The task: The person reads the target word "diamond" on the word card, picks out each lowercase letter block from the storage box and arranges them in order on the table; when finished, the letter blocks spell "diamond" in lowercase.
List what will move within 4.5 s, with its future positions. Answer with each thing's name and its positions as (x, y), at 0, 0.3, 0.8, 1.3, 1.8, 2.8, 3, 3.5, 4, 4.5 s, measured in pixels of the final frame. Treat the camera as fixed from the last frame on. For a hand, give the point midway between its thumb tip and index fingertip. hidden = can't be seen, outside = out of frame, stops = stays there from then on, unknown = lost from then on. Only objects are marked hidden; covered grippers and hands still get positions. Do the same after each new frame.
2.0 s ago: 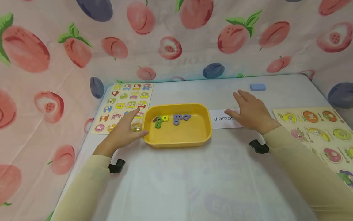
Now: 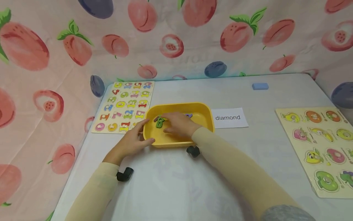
green letter d block: (161, 120) (160, 120) (161, 121) (165, 124) (167, 128) (168, 130) (168, 127) (192, 115) (227, 119) (220, 130)
right hand: (163, 124) (162, 127) (162, 127) (166, 130) (168, 127) (168, 128) (169, 125) (193, 115) (228, 119) (221, 129)

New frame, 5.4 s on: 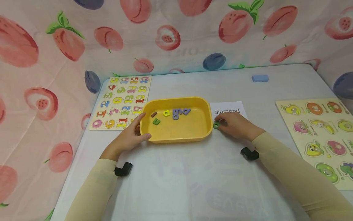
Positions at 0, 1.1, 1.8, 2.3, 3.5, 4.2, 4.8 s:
right hand: (217, 124) (215, 105) (174, 106) (164, 109) (156, 119) stops

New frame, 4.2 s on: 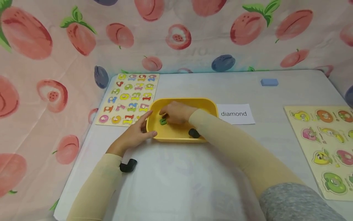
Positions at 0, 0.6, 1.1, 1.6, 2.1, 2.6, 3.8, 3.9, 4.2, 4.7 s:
brown letter i block: (164, 115) (165, 116) (165, 115) (165, 115) (165, 115) (165, 109) (207, 99) (210, 100) (218, 103) (228, 113)
right hand: (164, 118) (164, 118) (164, 118) (164, 118) (165, 118) (163, 111) (206, 101) (209, 102) (218, 105) (227, 113)

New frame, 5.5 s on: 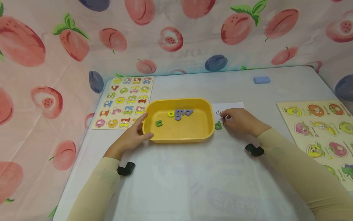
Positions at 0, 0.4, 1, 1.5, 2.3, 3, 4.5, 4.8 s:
right hand: (223, 120) (223, 123) (223, 123) (222, 123) (223, 118) (200, 111) (171, 121) (172, 122)

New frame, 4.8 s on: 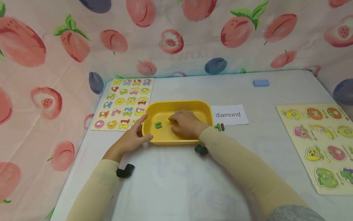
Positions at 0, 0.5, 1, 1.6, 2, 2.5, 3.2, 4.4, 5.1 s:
yellow letter a block: (171, 121) (172, 124) (173, 128) (175, 124) (186, 118) (212, 115) (230, 121) (228, 125) (228, 124)
right hand: (172, 124) (173, 123) (174, 127) (175, 125) (187, 119) (213, 117) (230, 122) (228, 126) (228, 125)

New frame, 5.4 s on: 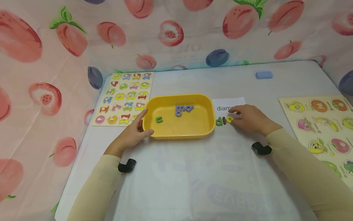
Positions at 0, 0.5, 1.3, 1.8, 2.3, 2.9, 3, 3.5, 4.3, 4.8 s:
purple letter m block: (180, 109) (180, 109) (180, 109) (179, 109) (178, 111) (180, 114) (180, 115) (180, 116) (181, 120) (180, 113)
purple letter o block: (179, 114) (179, 114) (179, 114) (179, 114) (178, 117) (176, 121) stops
right hand: (230, 117) (223, 104) (179, 118) (179, 116) (179, 118) (180, 117) (180, 117) (181, 117) (182, 119) (180, 114)

